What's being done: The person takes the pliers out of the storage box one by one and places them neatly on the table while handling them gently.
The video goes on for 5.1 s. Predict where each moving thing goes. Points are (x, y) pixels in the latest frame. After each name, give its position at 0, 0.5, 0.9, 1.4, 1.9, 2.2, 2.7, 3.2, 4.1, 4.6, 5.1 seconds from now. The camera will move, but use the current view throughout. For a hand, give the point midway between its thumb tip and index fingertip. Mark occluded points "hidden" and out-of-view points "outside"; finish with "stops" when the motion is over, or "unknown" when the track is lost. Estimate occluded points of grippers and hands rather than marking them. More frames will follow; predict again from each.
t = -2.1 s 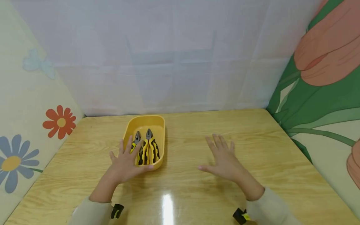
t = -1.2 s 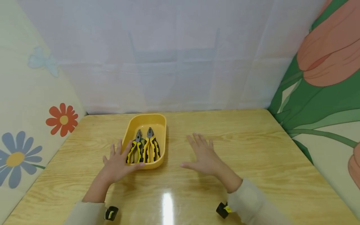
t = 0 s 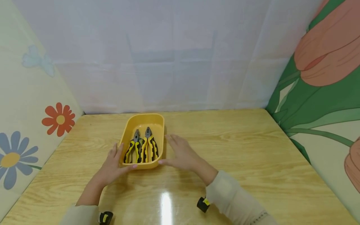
right hand: (163, 148) (156, 149) (151, 149) (146, 148) (145, 148) (146, 149) (148, 155) (148, 149) (148, 150) (148, 148) (148, 147)

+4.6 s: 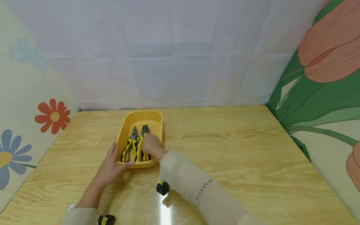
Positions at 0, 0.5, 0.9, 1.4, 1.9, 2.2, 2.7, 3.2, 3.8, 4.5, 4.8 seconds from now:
yellow and black pliers: (145, 139) (143, 139) (143, 139) (144, 135) (146, 129) (151, 130) (161, 128) (169, 128) (175, 129) stops
right hand: (146, 147) (146, 145) (147, 145) (149, 139) (152, 135) (157, 135) (166, 134) (175, 134) (178, 135) stops

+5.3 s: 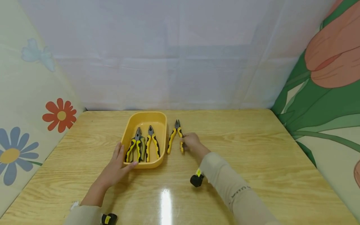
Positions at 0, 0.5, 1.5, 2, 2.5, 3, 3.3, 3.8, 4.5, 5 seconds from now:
right hand: (182, 139) (183, 140) (183, 141) (184, 141) (184, 140) (178, 138) (175, 138) (169, 138) (162, 137) (155, 140)

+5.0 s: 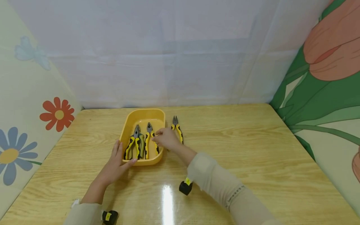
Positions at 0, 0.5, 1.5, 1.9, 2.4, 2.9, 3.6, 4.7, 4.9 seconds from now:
right hand: (153, 137) (150, 142) (150, 146) (149, 145) (148, 148) (148, 147) (149, 145) (149, 142) (149, 141)

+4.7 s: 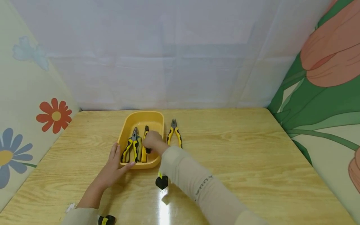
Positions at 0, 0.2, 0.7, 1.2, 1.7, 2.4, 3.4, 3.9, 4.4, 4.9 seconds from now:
yellow and black pliers: (146, 141) (146, 140) (149, 137) (149, 135) (151, 130) (157, 126) (172, 124) (180, 122) (189, 125) (196, 129)
right hand: (147, 144) (147, 143) (153, 141) (155, 139) (156, 137) (164, 134) (180, 133) (189, 132) (199, 135) (207, 139)

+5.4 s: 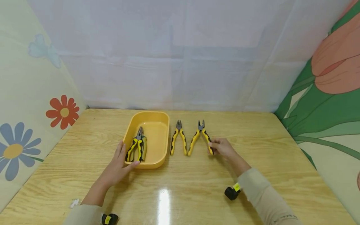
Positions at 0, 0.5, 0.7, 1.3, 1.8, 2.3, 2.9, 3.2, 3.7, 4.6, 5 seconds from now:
right hand: (211, 145) (208, 144) (208, 144) (206, 146) (207, 148) (207, 148) (205, 145) (196, 143) (183, 144) (169, 142) (164, 142)

